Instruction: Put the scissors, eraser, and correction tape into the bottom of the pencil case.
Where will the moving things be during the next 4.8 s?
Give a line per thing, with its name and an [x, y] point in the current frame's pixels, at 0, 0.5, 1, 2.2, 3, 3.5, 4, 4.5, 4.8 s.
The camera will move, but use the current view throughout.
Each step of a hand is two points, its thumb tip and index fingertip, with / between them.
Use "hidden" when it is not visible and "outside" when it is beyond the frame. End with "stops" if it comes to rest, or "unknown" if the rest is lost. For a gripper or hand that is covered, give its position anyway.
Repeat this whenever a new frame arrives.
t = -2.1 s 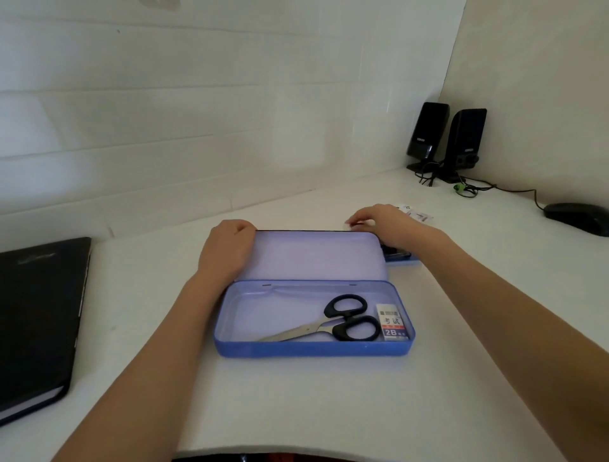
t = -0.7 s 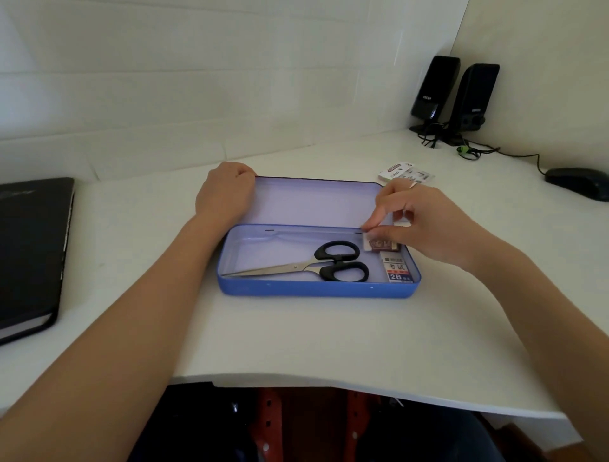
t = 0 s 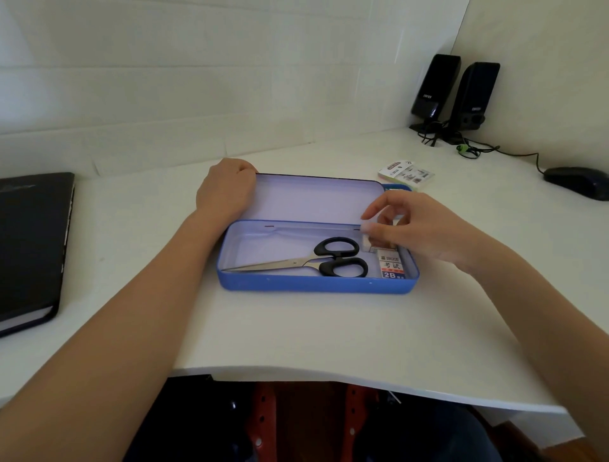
blue tin pencil case: [317, 249] [317, 249] [324, 263] stops
black-handled scissors: [313, 261] [313, 261] [320, 263] [331, 265] stops
white stationery packet with red label: [405, 173] [405, 173] [405, 173] [405, 173] [392, 127] [287, 222] [271, 254] [276, 254] [276, 254]
left hand: [243, 176]/[259, 184] [245, 174]/[260, 182] [245, 176]/[260, 184] [245, 173]/[239, 178] [248, 172]/[242, 176] [256, 171]/[256, 185] [251, 173]/[243, 179] stops
right hand: [358, 226]/[363, 219] [369, 258]/[351, 226] [356, 251]/[340, 232] [371, 173]/[388, 148] [367, 144]/[394, 104] [270, 254]/[260, 186] [267, 242]/[248, 220] [294, 234]/[257, 220] [320, 237]/[257, 246]

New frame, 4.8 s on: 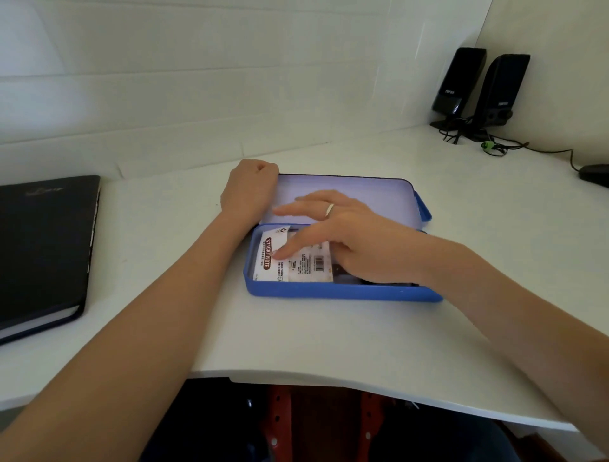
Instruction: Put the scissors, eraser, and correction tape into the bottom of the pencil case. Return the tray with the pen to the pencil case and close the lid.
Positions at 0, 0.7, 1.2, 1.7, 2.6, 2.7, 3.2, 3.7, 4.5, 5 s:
blue tin pencil case: [343, 272] [343, 272] [328, 253] [309, 249] [303, 238] [306, 234] [310, 230] [334, 233] [357, 238] [360, 233]
white stationery packet with red label: [294, 257] [291, 255] [271, 254] [271, 254] hidden hidden hidden hidden hidden hidden
blue pen tray: [422, 208] [422, 208] [411, 204] [387, 181] [310, 217] [307, 225] [310, 227] [331, 235] [356, 233] [360, 235]
left hand: [269, 175]/[262, 182] [270, 174]/[261, 179] [250, 172]/[259, 181] [235, 174]/[241, 187] [211, 171]/[215, 179] [212, 170]/[214, 179] [242, 153]/[249, 161] [269, 153]/[271, 156] [300, 158]/[300, 159] [326, 177]/[335, 185]
right hand: [338, 239]/[274, 248] [346, 237]/[310, 255] [419, 217]/[393, 182] [397, 198]/[413, 155] [355, 234]/[342, 172] [352, 244]/[336, 185] [357, 246]/[338, 199] [360, 257]/[337, 208] [383, 247]/[357, 205] [407, 240]/[403, 232]

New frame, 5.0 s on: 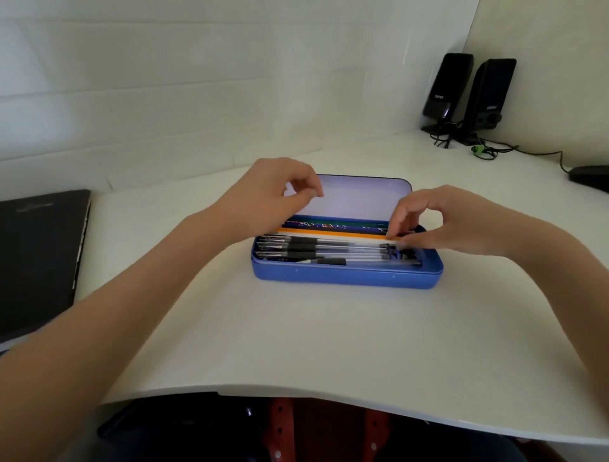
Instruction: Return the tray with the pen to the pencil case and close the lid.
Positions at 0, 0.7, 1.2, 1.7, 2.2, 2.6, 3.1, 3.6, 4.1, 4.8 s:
left hand: [311, 188]/[320, 195] [282, 204]/[288, 207] [287, 236]/[295, 231] [288, 239]/[298, 231] [285, 240]/[299, 228] [285, 239]/[292, 233] [281, 233]/[293, 231] [286, 246]/[297, 236] [285, 244]/[292, 236] [286, 243]/[298, 230]
right hand: [392, 248]/[388, 241] [390, 252]/[371, 243] [393, 254]/[373, 251] [388, 239]/[378, 234] [377, 240]/[361, 237] [378, 242]/[367, 240] [378, 231]/[370, 231] [377, 234]/[375, 239] [375, 249]/[380, 250] [380, 264]/[377, 263]

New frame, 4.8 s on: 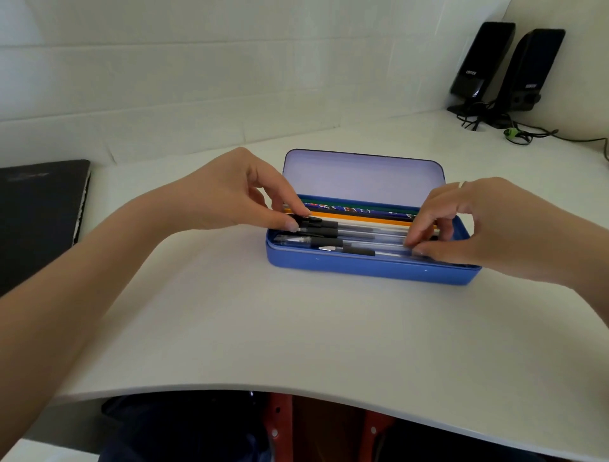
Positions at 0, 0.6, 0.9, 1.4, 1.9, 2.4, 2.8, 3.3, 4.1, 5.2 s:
clear gel pen with black grip: [388, 253] [388, 253] [388, 253] [388, 253] [388, 253] [388, 253] [389, 254] [361, 250] [338, 248] [338, 248]
left hand: [307, 228]/[319, 214] [304, 231]/[321, 217] [303, 230]/[318, 217] [293, 234]/[319, 216] [291, 238]/[325, 218] [298, 246]/[324, 218] [298, 240]/[324, 218] [298, 240]/[325, 218] [286, 177]/[291, 175] [292, 192]/[284, 188]
right hand: [411, 256]/[408, 254] [415, 253]/[405, 253] [421, 255]/[416, 249] [407, 254]/[424, 252] [402, 252]/[419, 252] [399, 253]/[412, 246] [414, 259]/[422, 257] [381, 254]/[395, 256] [392, 189]/[397, 198] [425, 206]/[441, 211]

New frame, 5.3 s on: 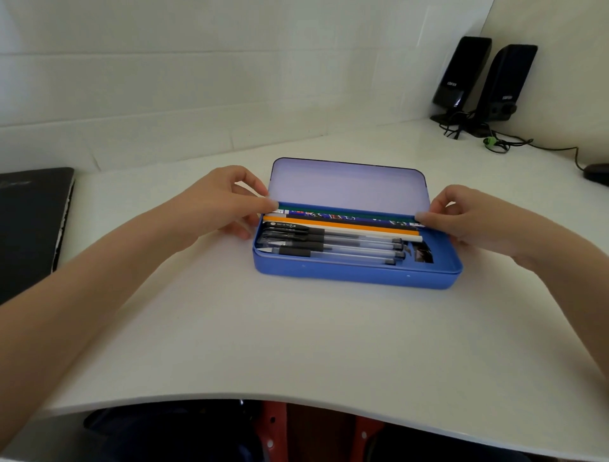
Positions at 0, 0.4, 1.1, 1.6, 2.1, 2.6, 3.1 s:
blue tin pencil case: [355, 236] [355, 236] [356, 235] [360, 238] [360, 247] [366, 251] [228, 199]
left hand: [279, 201]/[270, 194] [283, 202]/[270, 193] [281, 211]/[280, 199] [249, 184]/[287, 196] [309, 210]/[327, 195] [326, 251]/[325, 204] [248, 218]/[218, 171]
right hand: [408, 212]/[422, 218] [411, 217]/[422, 222] [418, 184]/[430, 164] [460, 127]/[428, 178] [380, 201]/[371, 212] [390, 238]/[374, 206] [253, 218]/[242, 178]

